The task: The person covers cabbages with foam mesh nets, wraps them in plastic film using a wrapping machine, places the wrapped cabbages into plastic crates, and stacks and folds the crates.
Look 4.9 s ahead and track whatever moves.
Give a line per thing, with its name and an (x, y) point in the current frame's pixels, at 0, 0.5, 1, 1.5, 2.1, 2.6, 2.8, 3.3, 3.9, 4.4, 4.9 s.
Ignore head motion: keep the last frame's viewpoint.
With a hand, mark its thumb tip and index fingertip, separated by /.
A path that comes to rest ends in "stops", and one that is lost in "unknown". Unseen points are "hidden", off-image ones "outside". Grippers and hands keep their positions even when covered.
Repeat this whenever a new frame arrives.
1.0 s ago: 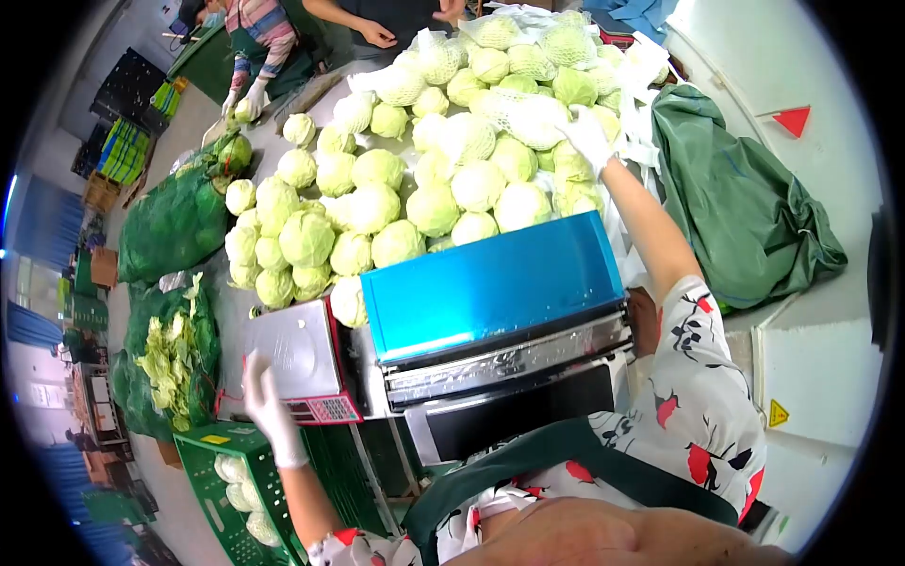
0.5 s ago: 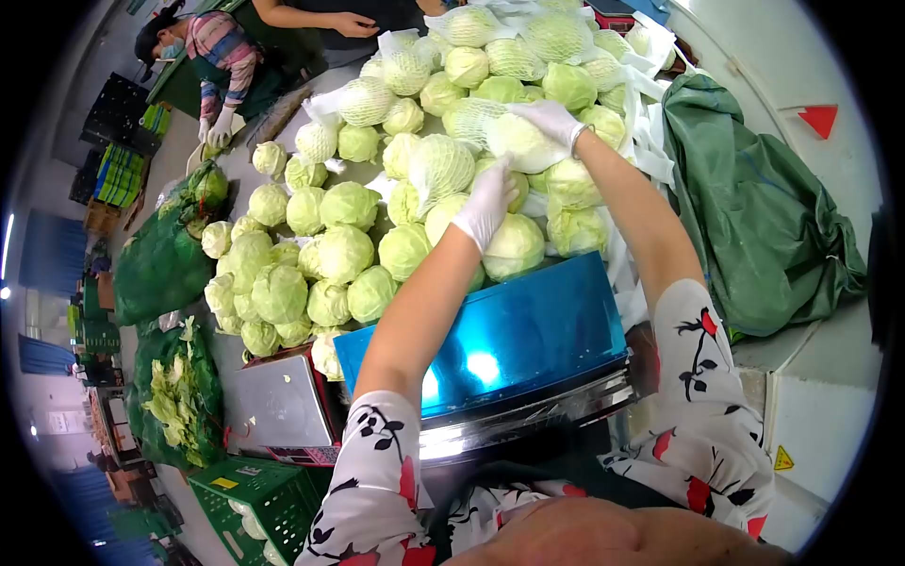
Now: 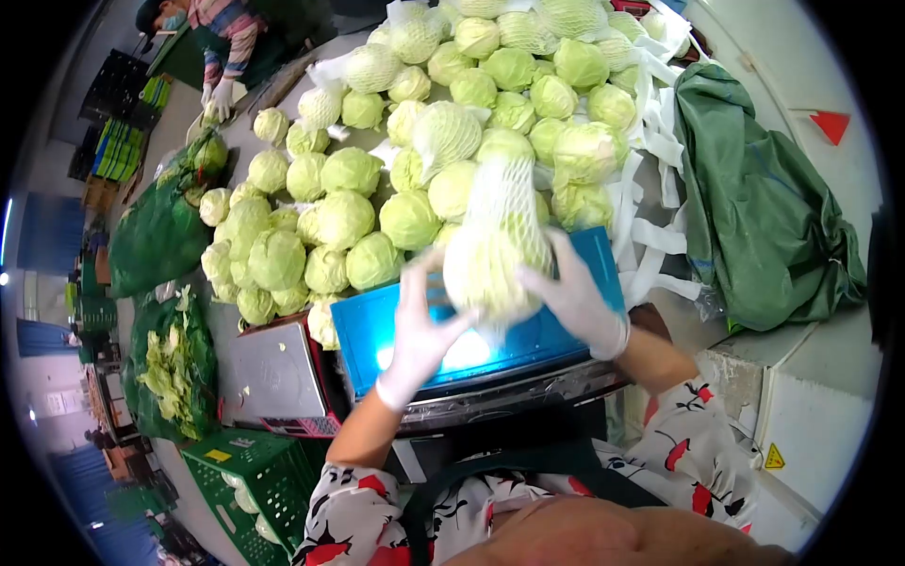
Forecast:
cabbage in white foam net: (496, 266) (475, 360) (475, 360) (462, 344) (492, 473) (496, 481) (512, 470) (491, 519) (257, 547) hidden hidden
cabbage in white foam net: (447, 133) (447, 133) (447, 133) (447, 133) (447, 133) (447, 133) (447, 133) (447, 133) (447, 133) (439, 128) (481, 276)
clear plastic film sheet: hidden (464, 423) (463, 507) (464, 357) (489, 471) (495, 487) (511, 472) (488, 523) (256, 547) hidden hidden
left hand: (481, 307)/(446, 252) (387, 417)/(353, 396) (384, 524)/(392, 511) (461, 395)/(422, 311) (469, 483)/(483, 465) (418, 491)/(425, 477) (479, 488)/(484, 484) (445, 511)/(456, 483) (238, 559)/(240, 544) (258, 407)/(248, 388) (436, 326)/(396, 263)
right hand: (516, 272)/(534, 231) (549, 371)/(576, 342) (590, 507)/(584, 507) (487, 387)/(483, 303) (512, 476)/(506, 468) (568, 470)/(566, 470) (536, 477)/(538, 474) (485, 478)/(484, 462) (476, 233)/(500, 204) (412, 140)/(456, 99) (482, 307)/(477, 231)

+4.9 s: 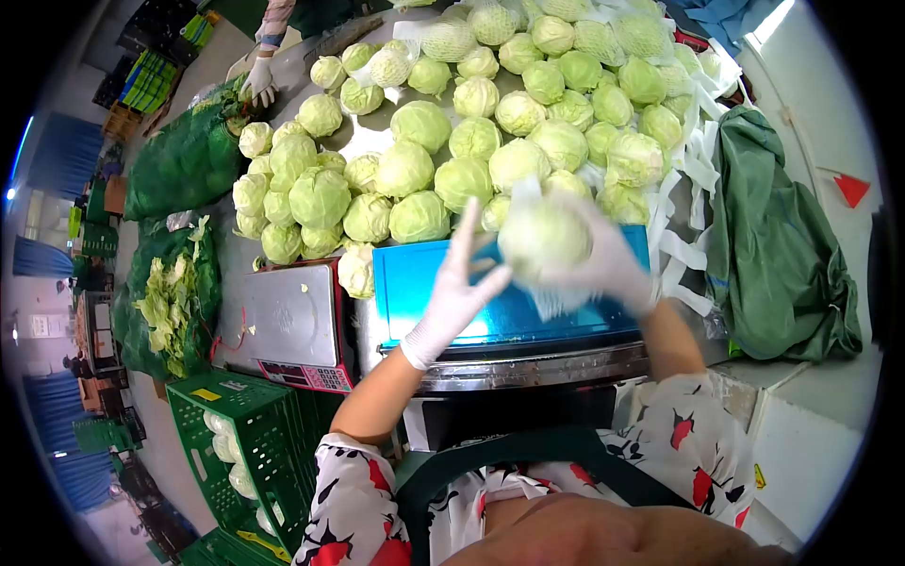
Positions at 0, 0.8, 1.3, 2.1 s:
cabbage in white foam net: (544, 241) (536, 305) (536, 305) (510, 448)
clear plastic film sheet: hidden (510, 387) (534, 326) (508, 447)
left hand: (508, 273)/(476, 208) (433, 391)/(428, 368) (505, 365)/(480, 263) (492, 445)/(504, 448)
right hand: (551, 264)/(555, 196) (595, 375)/(595, 365) (574, 351)/(585, 268) (527, 445)/(516, 455)

